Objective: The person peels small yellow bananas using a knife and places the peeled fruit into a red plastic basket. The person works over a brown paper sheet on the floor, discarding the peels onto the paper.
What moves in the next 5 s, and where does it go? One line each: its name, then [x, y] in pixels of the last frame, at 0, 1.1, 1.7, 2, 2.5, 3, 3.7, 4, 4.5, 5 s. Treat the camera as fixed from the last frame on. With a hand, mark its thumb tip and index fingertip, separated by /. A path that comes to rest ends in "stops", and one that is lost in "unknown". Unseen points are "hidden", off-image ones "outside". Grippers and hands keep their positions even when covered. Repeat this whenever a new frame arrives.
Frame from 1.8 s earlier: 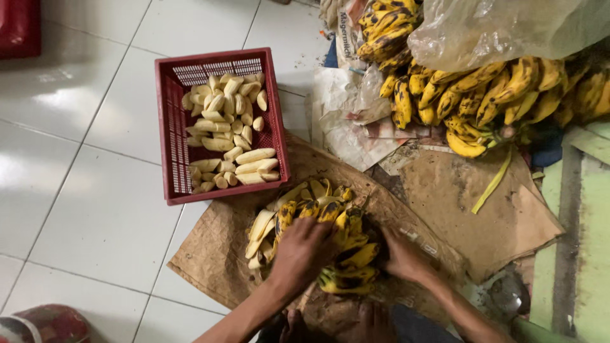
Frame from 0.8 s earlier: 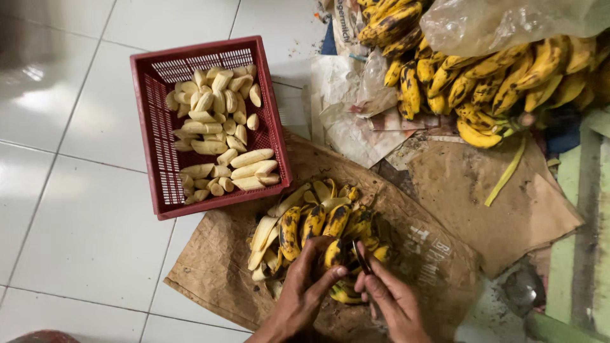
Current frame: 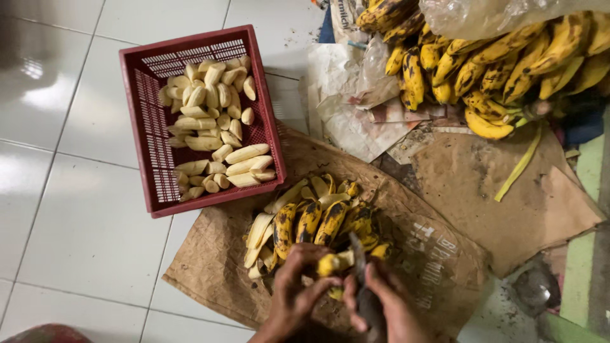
knife with dark handle: [365, 286] [362, 291] [356, 287] [356, 295] [371, 274] [357, 263] [357, 262] [370, 257] [345, 277] [321, 287]
small yellow banana: [333, 264] [329, 265] [311, 247] [320, 257] [299, 245] [298, 255] [302, 270] [251, 248] [282, 236] [293, 239]
left hand: [335, 277]/[324, 254] [331, 283]/[324, 258] [303, 262]/[305, 237] [313, 268]/[320, 249] [302, 249]/[291, 231] [293, 256]/[282, 243] [309, 285]/[308, 258] [233, 247]/[246, 227] [270, 245]/[278, 217] [284, 257]/[291, 225]
right hand: [374, 270]/[357, 262] [365, 269]/[350, 269] [356, 272]/[347, 236] [345, 279]/[333, 246] [377, 246]/[361, 244] [334, 266]/[333, 258] [339, 255]/[339, 255] [355, 247]/[353, 247] [346, 256]/[332, 257] [312, 271]/[318, 235]

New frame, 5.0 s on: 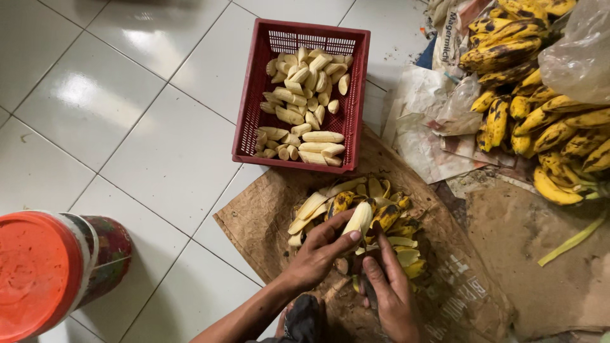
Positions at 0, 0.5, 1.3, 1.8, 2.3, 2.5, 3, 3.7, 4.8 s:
knife with dark handle: [370, 276] [367, 271] [376, 266] [372, 260] [375, 258] [371, 257] [369, 263] [448, 286] [415, 288]
small yellow banana: [356, 225] [356, 233] [362, 210] [360, 224] [355, 192] [364, 207] [359, 176] hidden hidden
small yellow banana with dark spots: [384, 217] [384, 217] [384, 217] [384, 217] [384, 217] [384, 217] [384, 217] hidden [362, 237]
left hand: [355, 233]/[361, 211] [362, 245]/[364, 225] [364, 220]/[367, 194] [366, 224]/[366, 206] [355, 203]/[358, 178] [363, 217]/[367, 191] [348, 185]/[354, 169] [404, 224]/[392, 205] [371, 251]/[368, 226]
right hand: [370, 257]/[378, 230] [369, 254]/[366, 232] [378, 246]/[388, 217] [372, 247]/[380, 217] [380, 242]/[388, 215] [373, 241]/[381, 215] [371, 245]/[380, 224] [474, 262]/[454, 243] [428, 264]/[408, 258]

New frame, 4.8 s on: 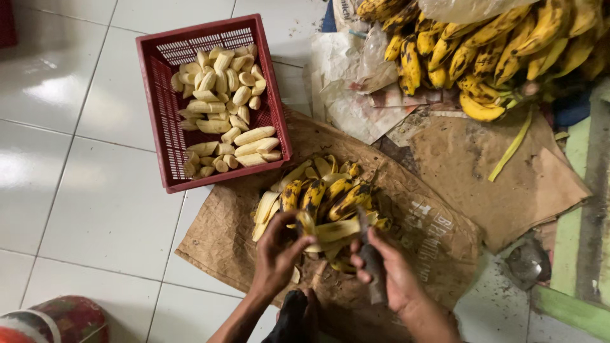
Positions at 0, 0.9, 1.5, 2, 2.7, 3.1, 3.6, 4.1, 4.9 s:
knife with dark handle: [371, 255] [360, 254] [338, 285] [325, 292] [353, 270] [345, 263] [336, 258] [325, 269] [284, 279]
small yellow banana with dark spots: [307, 227] [325, 247] [296, 259] [295, 261] [294, 247] [291, 240] [300, 252] [283, 266] [248, 240]
left hand: [316, 238]/[307, 215] [328, 259]/[323, 236] [316, 263]/[296, 241] [316, 265]/[299, 240] [298, 258]/[288, 245] [293, 251]/[279, 228] [303, 262]/[295, 241] [292, 277]/[286, 252] [240, 238]/[251, 227]
right hand: [375, 229]/[359, 229] [355, 237]/[340, 220] [335, 268]/[326, 243] [326, 271]/[315, 245] [356, 248]/[360, 223] [327, 258]/[324, 241] [317, 261]/[316, 251] [307, 283]/[299, 255] [279, 286]/[280, 248]

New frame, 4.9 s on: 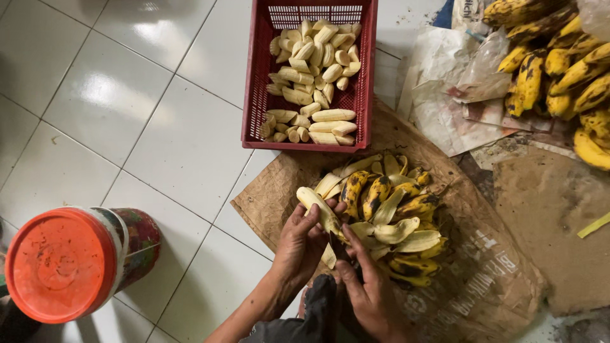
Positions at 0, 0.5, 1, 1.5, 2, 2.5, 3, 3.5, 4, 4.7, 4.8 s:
knife with dark handle: [345, 257] [343, 254] [368, 273] [372, 260] [351, 249] [396, 266] [394, 254] [376, 258] [370, 248] [389, 244] [386, 245]
small yellow banana with dark spots: [319, 210] [324, 211] [328, 214] [332, 207] [333, 204] [344, 216] [354, 209] [365, 215] [360, 211] [375, 189] [376, 190]
left hand: [314, 205]/[323, 198] [321, 207]/[331, 199] [324, 212]/[335, 192] [325, 207]/[346, 194] [330, 211]/[344, 197] [341, 219]/[354, 203] [353, 218]/[357, 199] [364, 224]/[369, 202] [367, 206]/[367, 193] [375, 199]/[381, 175] [374, 204]/[379, 179]
right hand: [340, 261]/[346, 226] [338, 260]/[344, 231] [375, 245]/[365, 225] [370, 254]/[369, 222] [349, 253]/[348, 226] [401, 244]/[391, 226] [395, 242]/[399, 216] [376, 243]/[386, 216] [374, 226]/[381, 198] [387, 223]/[398, 190] [385, 224]/[395, 192]

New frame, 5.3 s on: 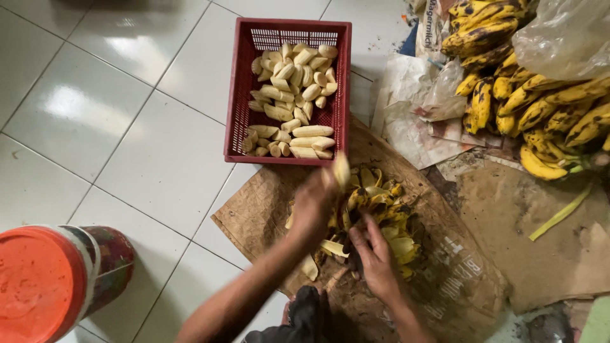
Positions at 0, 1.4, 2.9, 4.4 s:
knife with dark handle: [356, 248] [354, 252] [414, 264] [408, 256]
small yellow banana with dark spots: [340, 171] [353, 215] hidden hidden
small yellow banana with black patches: hidden hidden [382, 197] [402, 224]
left hand: [330, 171]/[335, 177] [349, 222]/[351, 198] [376, 217]/[374, 201] [375, 234]/[386, 213]
right hand: [354, 229]/[364, 205] [355, 235]/[353, 214] [425, 242]/[412, 225] [406, 253]/[399, 224]

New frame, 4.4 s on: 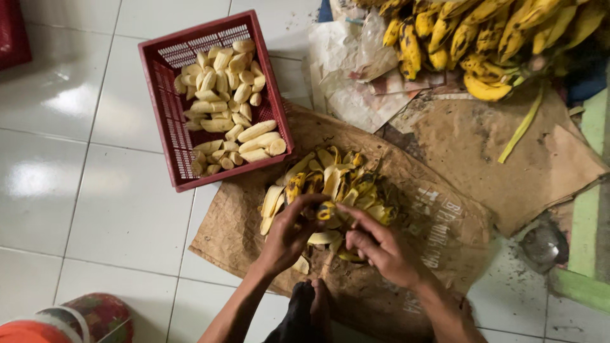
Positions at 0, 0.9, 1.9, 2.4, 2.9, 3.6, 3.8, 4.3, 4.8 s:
knife with dark handle: [360, 233] [369, 232] [349, 249] [329, 260] [287, 255] [303, 261] [334, 256] [304, 256] [300, 251]
small yellow banana with black patches: [325, 212] [303, 220] [299, 248] [258, 245] [259, 221] [268, 224] [263, 222] [263, 223] [265, 228]
left hand: [322, 223]/[326, 200] [311, 232]/[302, 213] [304, 255]/[298, 234] [277, 251]/[272, 227] [266, 240]/[270, 209] [268, 233]/[266, 210] [253, 222]/[266, 209] [263, 224]/[263, 212] [266, 228]/[264, 213]
right hand: [356, 232]/[346, 204] [371, 206]/[362, 210] [339, 232]/[328, 236] [331, 240]/[307, 231] [285, 261]/[283, 225] [305, 241]/[295, 218] [327, 233]/[327, 209] [296, 260]/[293, 225] [300, 254]/[297, 227]

